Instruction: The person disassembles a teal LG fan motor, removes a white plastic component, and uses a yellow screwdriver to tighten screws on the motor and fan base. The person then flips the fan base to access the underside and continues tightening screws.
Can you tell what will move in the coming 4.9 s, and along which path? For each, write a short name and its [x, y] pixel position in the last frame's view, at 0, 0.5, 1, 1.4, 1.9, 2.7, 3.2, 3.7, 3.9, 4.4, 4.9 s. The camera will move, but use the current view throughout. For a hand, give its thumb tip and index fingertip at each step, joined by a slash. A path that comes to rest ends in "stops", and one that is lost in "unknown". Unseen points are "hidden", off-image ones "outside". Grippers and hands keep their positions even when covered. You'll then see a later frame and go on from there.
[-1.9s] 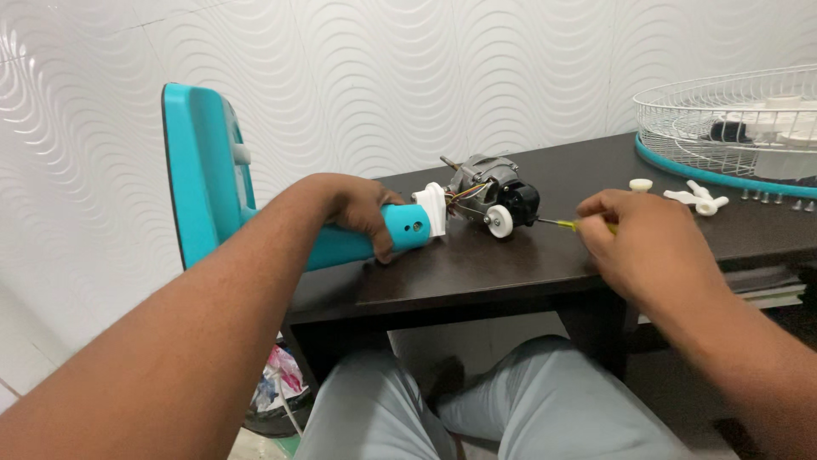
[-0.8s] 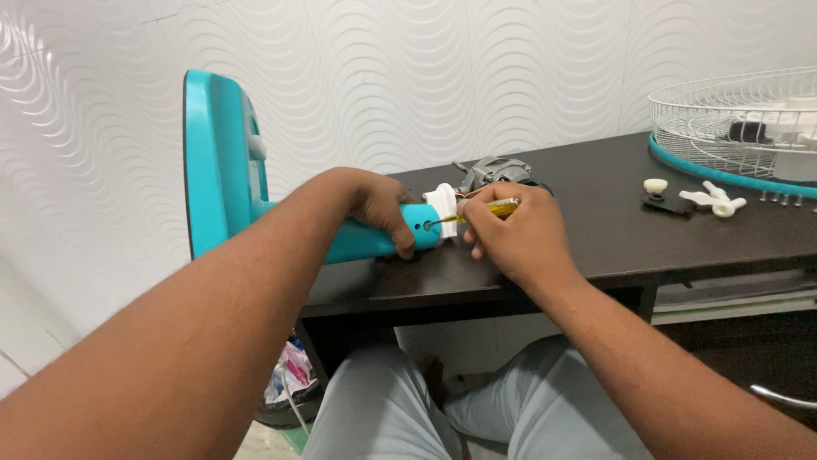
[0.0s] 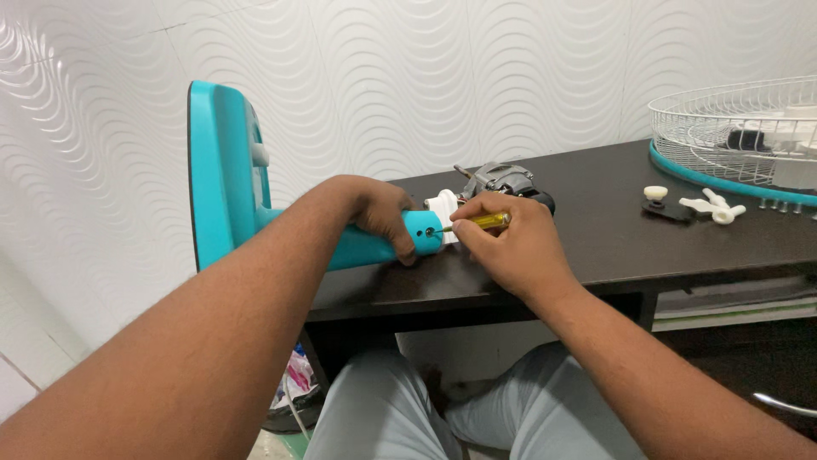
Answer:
yellow screwdriver: [479, 222] [485, 221] [474, 231] [461, 237] [450, 239] [459, 233] [477, 237] [485, 230] [478, 228] [476, 233] [484, 231]
left hand: [404, 269]/[419, 234] [407, 265]/[425, 226] [408, 265]/[422, 231] [407, 264]/[415, 230] [406, 266]/[419, 228] [408, 265]/[421, 226] [408, 267]/[415, 233] [405, 263]/[415, 236] [406, 264]/[418, 231] [415, 257]/[419, 219] [427, 233]/[415, 230]
right hand: [459, 224]/[456, 218] [465, 209]/[455, 224] [467, 221]/[467, 251] [465, 227]/[468, 260] [457, 232]/[458, 265] [448, 244]/[456, 239] [454, 230]/[462, 238] [450, 215]/[434, 238] [460, 220]/[455, 204] [455, 238]/[454, 229] [463, 224]/[463, 230]

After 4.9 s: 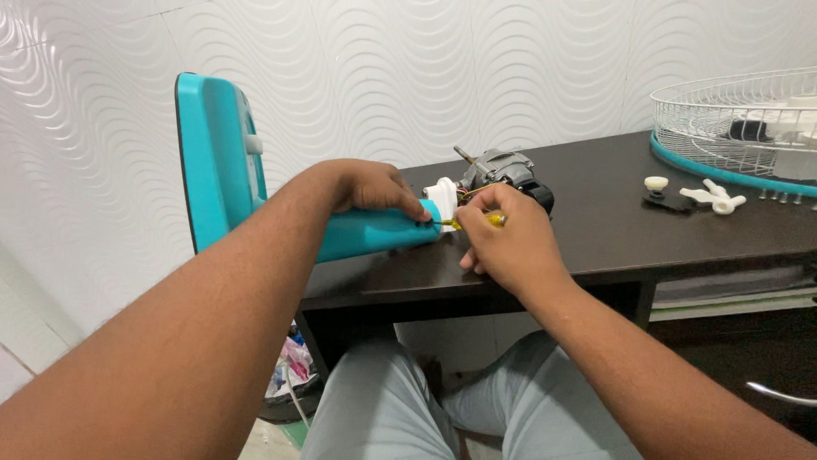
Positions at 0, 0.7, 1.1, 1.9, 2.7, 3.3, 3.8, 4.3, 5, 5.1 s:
yellow screwdriver: [484, 220] [484, 222] [476, 223] [488, 233] [485, 232] [485, 237] [477, 234] stops
teal fan base with motor: [251, 204] [251, 204] [249, 204] [255, 202] [254, 204] [253, 204] [253, 203] [253, 202] [244, 189] [239, 192]
left hand: [426, 222]/[415, 220] [432, 217]/[412, 219] [422, 213]/[421, 201] [426, 213]/[425, 207] [426, 215]/[424, 210] [424, 215]/[420, 204] [427, 213]/[425, 213] [425, 215]/[420, 218] [421, 216]/[420, 212] [424, 214]/[425, 219]
right hand: [462, 213]/[463, 219] [454, 212]/[463, 224] [453, 225]/[454, 224] [459, 216]/[464, 227] [455, 228]/[447, 221] [449, 223]/[454, 221] [453, 237]/[451, 226] [454, 237]/[446, 227] stops

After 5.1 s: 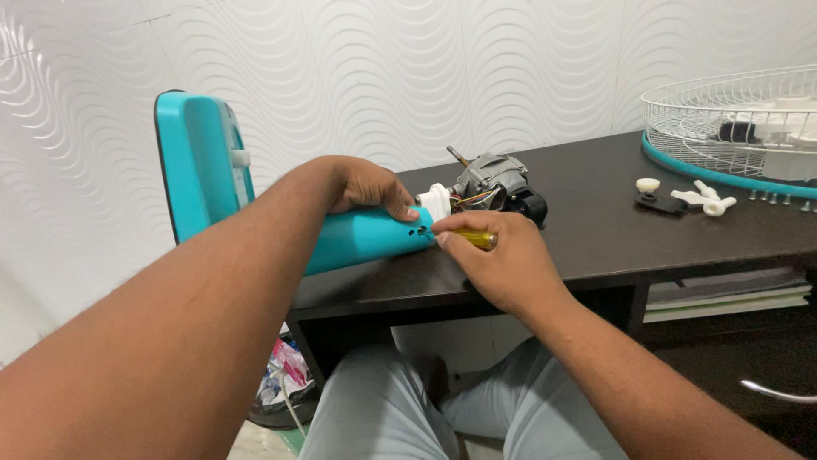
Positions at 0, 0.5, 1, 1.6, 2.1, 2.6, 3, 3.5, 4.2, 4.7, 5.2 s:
left hand: [420, 221]/[421, 225] [422, 219]/[421, 226] [422, 216]/[419, 226] [423, 215]/[414, 223] [423, 213]/[415, 215] [425, 216]/[422, 224] [425, 192]/[420, 219] [417, 204]/[409, 216] [415, 203]/[406, 212] [419, 203]/[407, 214] [419, 205]/[400, 210]
right hand: [446, 241]/[439, 231] [451, 243]/[447, 233] [451, 245]/[449, 233] [452, 236]/[453, 233] [453, 228]/[459, 225] [451, 241]/[451, 228] [456, 249]/[450, 236] [446, 232]/[444, 231] [455, 254]/[442, 238] stops

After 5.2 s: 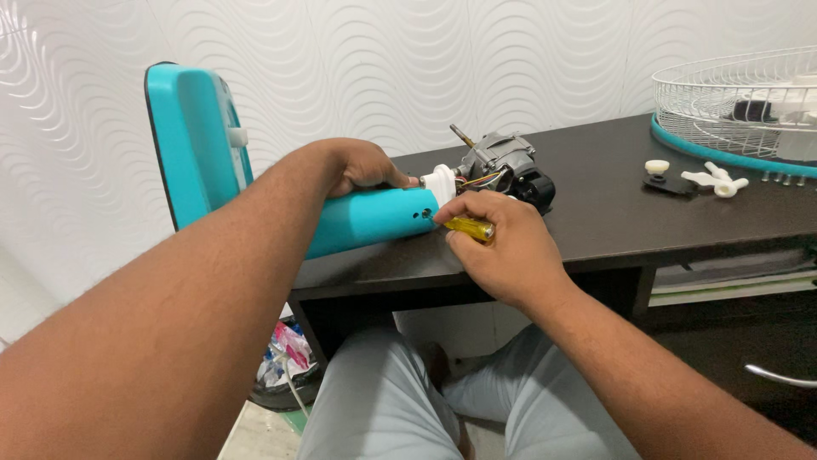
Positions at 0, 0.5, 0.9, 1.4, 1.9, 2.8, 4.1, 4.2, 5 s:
yellow screwdriver: [467, 227] [470, 218] [503, 211] [458, 209] [441, 221] [436, 217] [438, 225] [437, 224] [436, 217]
left hand: [418, 185]/[399, 191] [416, 185]/[412, 195] [414, 184]/[412, 192] [408, 190]/[419, 199] stops
right hand: [452, 235]/[445, 218] [451, 221]/[447, 210] [525, 147]/[488, 194] [432, 228]/[458, 214] [421, 222]/[437, 215] [425, 221]/[440, 206] [423, 233]/[440, 213] [423, 232]/[442, 212] [417, 224]/[444, 219]

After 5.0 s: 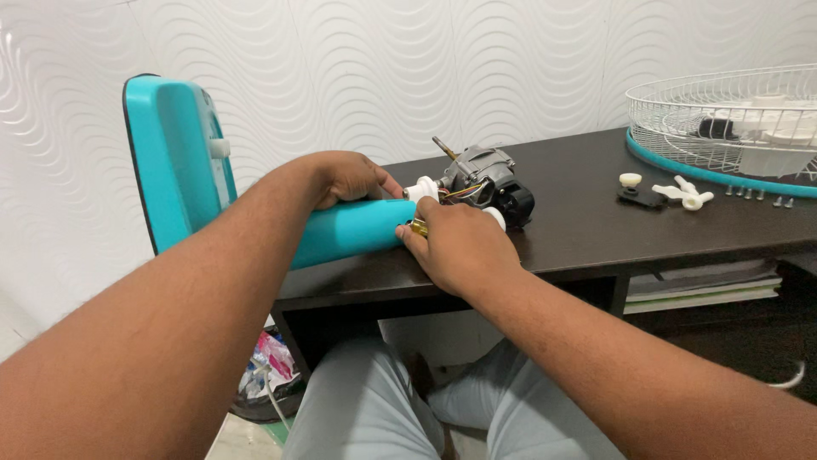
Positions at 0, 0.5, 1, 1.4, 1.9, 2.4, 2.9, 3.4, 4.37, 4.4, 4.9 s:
yellow screwdriver: [419, 227] [424, 224] [423, 226] [422, 231] [421, 230] [422, 233] [423, 237] [522, 235] [744, 193] [745, 193] [599, 206]
teal fan base with motor: [214, 201] [217, 205] [221, 213] [222, 210] [224, 212] [228, 219] stops
long brass bolt: hidden hidden hidden hidden hidden hidden hidden [477, 220] [696, 212] [697, 212] [704, 208]
left hand: [392, 206]/[402, 203] [391, 201]/[401, 203] [385, 202]/[399, 202] [391, 207]/[401, 206] [390, 204]/[398, 203] [383, 201]/[391, 203] [382, 193]/[386, 187] [373, 195]/[383, 190] [377, 197]/[383, 191] [380, 197]/[383, 190] [382, 169]/[384, 160]
right hand: [400, 234]/[427, 229] [403, 227]/[424, 226] [411, 231]/[423, 224] [403, 233]/[432, 231] [414, 236]/[430, 234] [411, 240]/[431, 237] [411, 246]/[428, 239] [493, 232]/[504, 220] [718, 212]/[735, 205] [718, 212]/[736, 208] [575, 214]/[572, 203]

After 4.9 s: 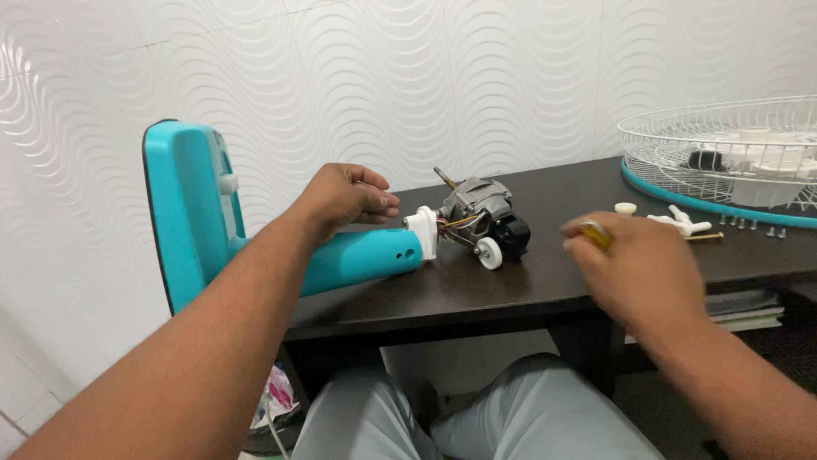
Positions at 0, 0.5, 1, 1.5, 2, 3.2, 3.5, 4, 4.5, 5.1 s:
yellow screwdriver: [596, 235] [407, 202] [415, 214] [474, 198] [779, 228] [780, 226] [791, 231] [787, 276] [672, 231] [493, 195]
small metal nut: hidden hidden [396, 210] [452, 206] [734, 239] [729, 235] [731, 235] [728, 235] [725, 236] [719, 237]
left hand: [383, 198]/[385, 189] [389, 206]/[391, 184] [397, 216]/[394, 192] [413, 208]/[396, 212] [419, 232]/[403, 223] [418, 222]/[409, 224] [419, 223]/[403, 226] [418, 226]/[402, 229] [416, 225]/[395, 229] [420, 224]/[401, 224]
right hand: [572, 243]/[570, 232] [396, 217]/[395, 200] [401, 225]/[407, 212] [456, 206]/[462, 197] [732, 242]/[732, 246] [740, 236]/[743, 241] [743, 238]/[745, 240] [751, 261]/[739, 254] [644, 170]/[608, 209] [457, 180]/[471, 164]

